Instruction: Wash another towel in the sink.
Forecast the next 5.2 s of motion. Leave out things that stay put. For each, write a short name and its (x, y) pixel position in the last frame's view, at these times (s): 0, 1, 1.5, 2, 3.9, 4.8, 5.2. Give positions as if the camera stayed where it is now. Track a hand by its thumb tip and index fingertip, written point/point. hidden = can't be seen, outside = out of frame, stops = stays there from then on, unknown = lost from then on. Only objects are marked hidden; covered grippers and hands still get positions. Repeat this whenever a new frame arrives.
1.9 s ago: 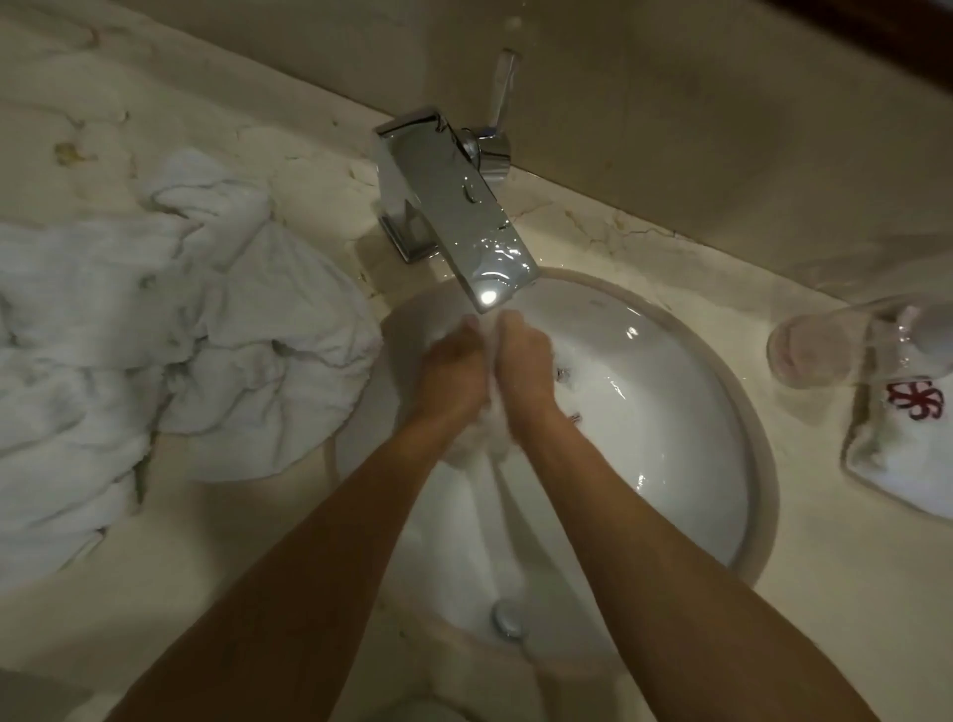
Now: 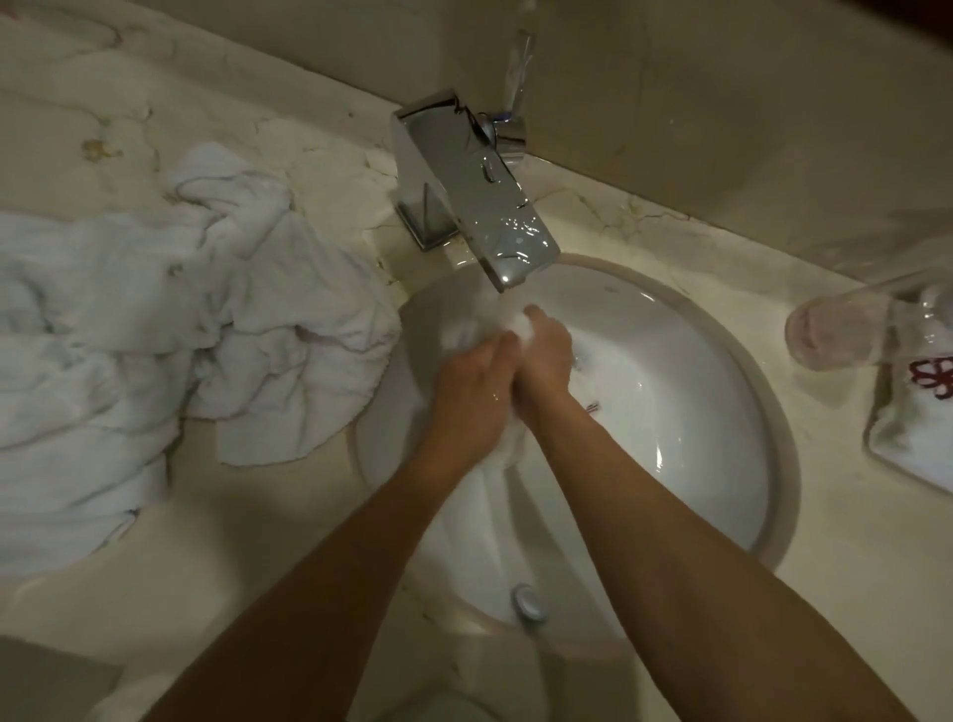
small wet white towel: (509, 390) (491, 405) (478, 402) (513, 405) (489, 394) (469, 413) (501, 413)
left hand: (500, 327)/(513, 340) (506, 296)/(501, 307) (462, 313)/(471, 320) (496, 348)/(496, 386) (485, 327)/(495, 363) (459, 317)/(475, 327) unknown
right hand: (511, 322)/(505, 325) (519, 323)/(494, 338) (476, 291)/(471, 323) (506, 397)/(473, 384) (513, 297)/(498, 321) (450, 303)/(447, 336) (517, 307)/(501, 333)

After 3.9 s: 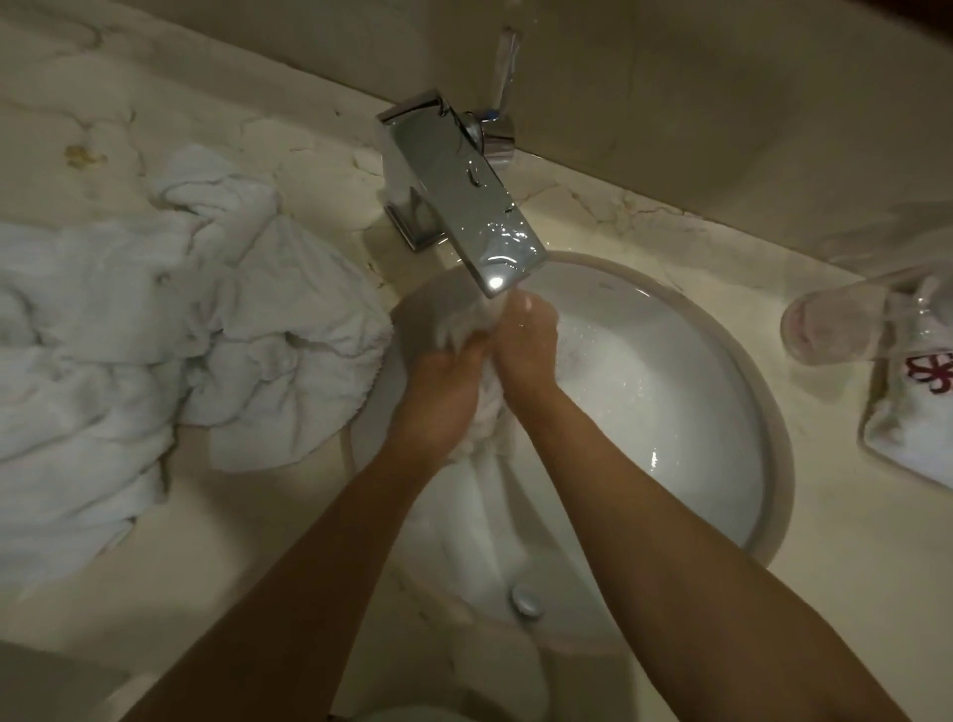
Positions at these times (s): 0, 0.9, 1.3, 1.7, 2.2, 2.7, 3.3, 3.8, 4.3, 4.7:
small wet white towel: (482, 395) (463, 413) (495, 412) (501, 431) (494, 418) (497, 415) (489, 371) (479, 363) (485, 356) (510, 407)
left hand: (478, 328)/(489, 364) (452, 318)/(468, 327) unknown
right hand: (506, 297)/(491, 321) (441, 304)/(440, 337) (511, 307)/(495, 333) (553, 458)/(516, 407) (508, 304)/(480, 349) (538, 377)/(537, 345) (502, 338)/(504, 351) (479, 401)/(485, 392) (504, 326)/(499, 346) (591, 397)/(574, 381)

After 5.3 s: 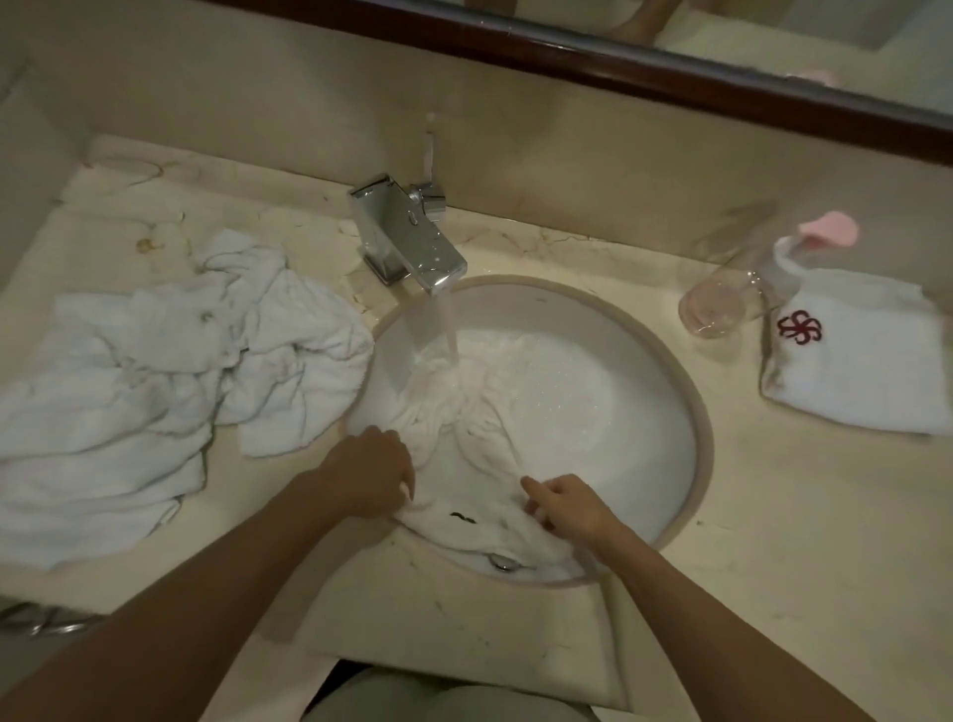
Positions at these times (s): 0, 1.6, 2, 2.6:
small wet white towel: (465, 469) (439, 375) (466, 383) (455, 396)
left hand: (403, 493)/(407, 490) (430, 332)/(441, 343) (466, 308)/(470, 342) (429, 322)/(445, 333)
right hand: (524, 480)/(534, 513) (410, 305)/(418, 321) (466, 294)/(455, 325) (428, 313)/(435, 327)

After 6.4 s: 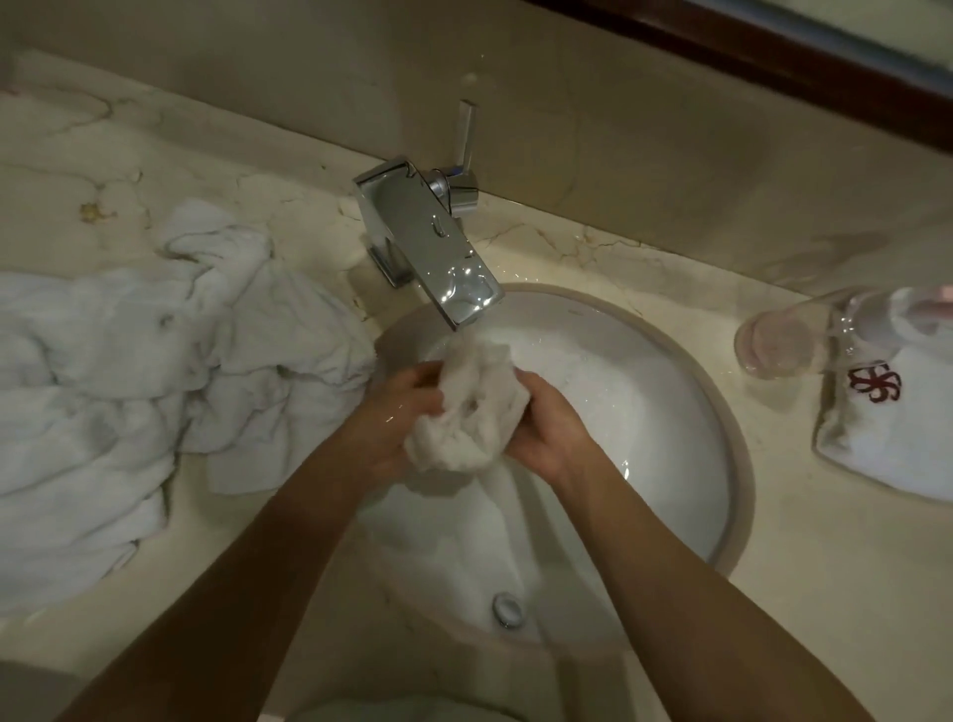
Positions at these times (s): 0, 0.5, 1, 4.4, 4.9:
small wet white towel: (469, 408) (467, 422) (473, 421) (474, 441) (473, 453)
right hand: (500, 375)/(479, 380) (470, 352)/(453, 360) (470, 338)/(462, 355) (444, 328)/(447, 345) (521, 404)/(469, 418)

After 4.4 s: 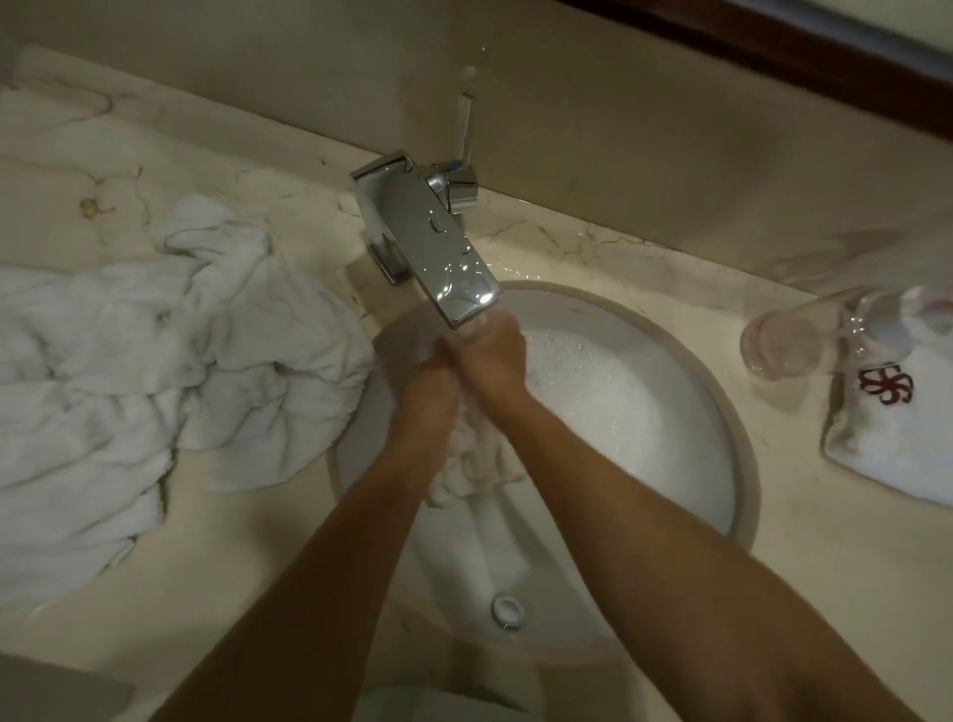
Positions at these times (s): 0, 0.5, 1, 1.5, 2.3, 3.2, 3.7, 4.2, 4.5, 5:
small wet white towel: (474, 439) (472, 452) (461, 431) (471, 425) (446, 395) (475, 424) (507, 456) (554, 445) (673, 327) (587, 464)
left hand: (444, 342)/(466, 348) (448, 402)/(468, 407) (419, 340)/(436, 343) (474, 442)/(462, 415) (447, 392)/(437, 382) (424, 421)/(426, 387) (479, 489)/(483, 449) (542, 327)/(505, 184) (578, 471)/(549, 384) (521, 392)/(549, 385)
right hand: (443, 325)/(447, 342) (522, 403)/(468, 416) (422, 326)/(440, 345) (482, 418)/(491, 396) (461, 393)/(454, 384) (528, 411)/(526, 422) (577, 392)/(564, 392) (590, 290)/(574, 278) unknown

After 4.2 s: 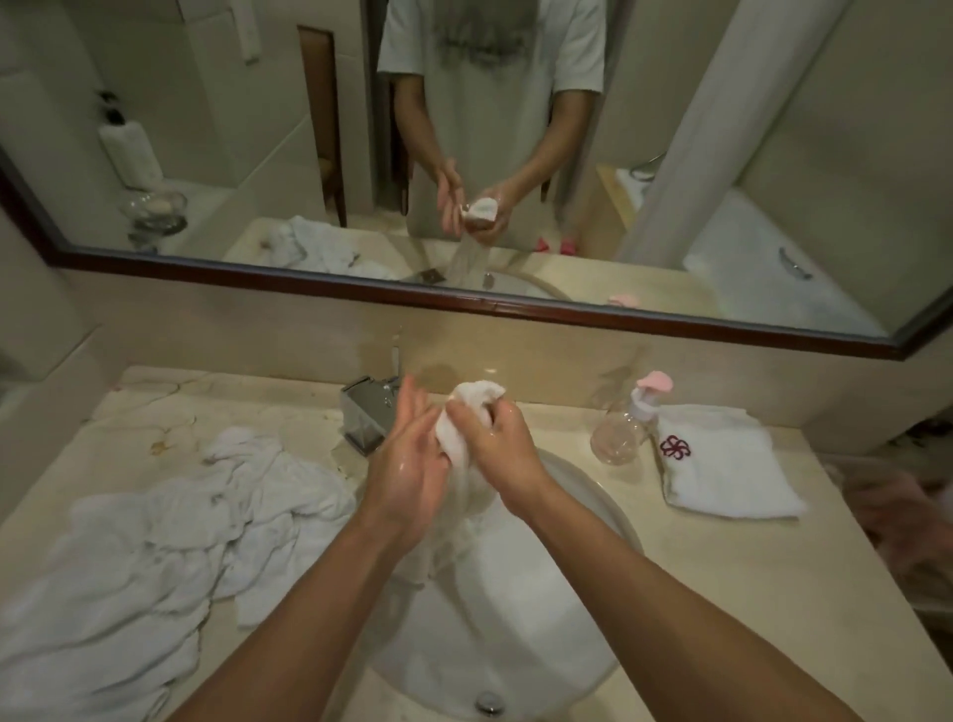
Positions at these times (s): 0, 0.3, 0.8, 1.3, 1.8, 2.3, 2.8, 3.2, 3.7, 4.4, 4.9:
small wet white towel: (459, 469) (478, 397) (489, 498) (435, 528) (421, 510) (390, 531) (435, 543) (417, 535) (420, 505) (406, 510) (396, 515)
left hand: (436, 408)/(415, 369) (488, 508)/(464, 470) (443, 459)/(455, 451) (446, 526)/(432, 493) (430, 468)/(429, 481) (383, 475)/(398, 488) (393, 473)/(392, 511) (422, 492)/(425, 501) (402, 465)/(412, 480) (406, 506)/(400, 520) (385, 511)/(386, 543)
right hand: (453, 397)/(450, 398) (464, 273)/(464, 298) (587, 486)/(583, 487) (459, 495)/(458, 491) (423, 480)/(425, 490) (395, 491)/(395, 499) (479, 545)/(480, 557) (439, 520)/(439, 533) (423, 452)/(419, 477) (411, 510)/(416, 505) (397, 523)/(411, 522)

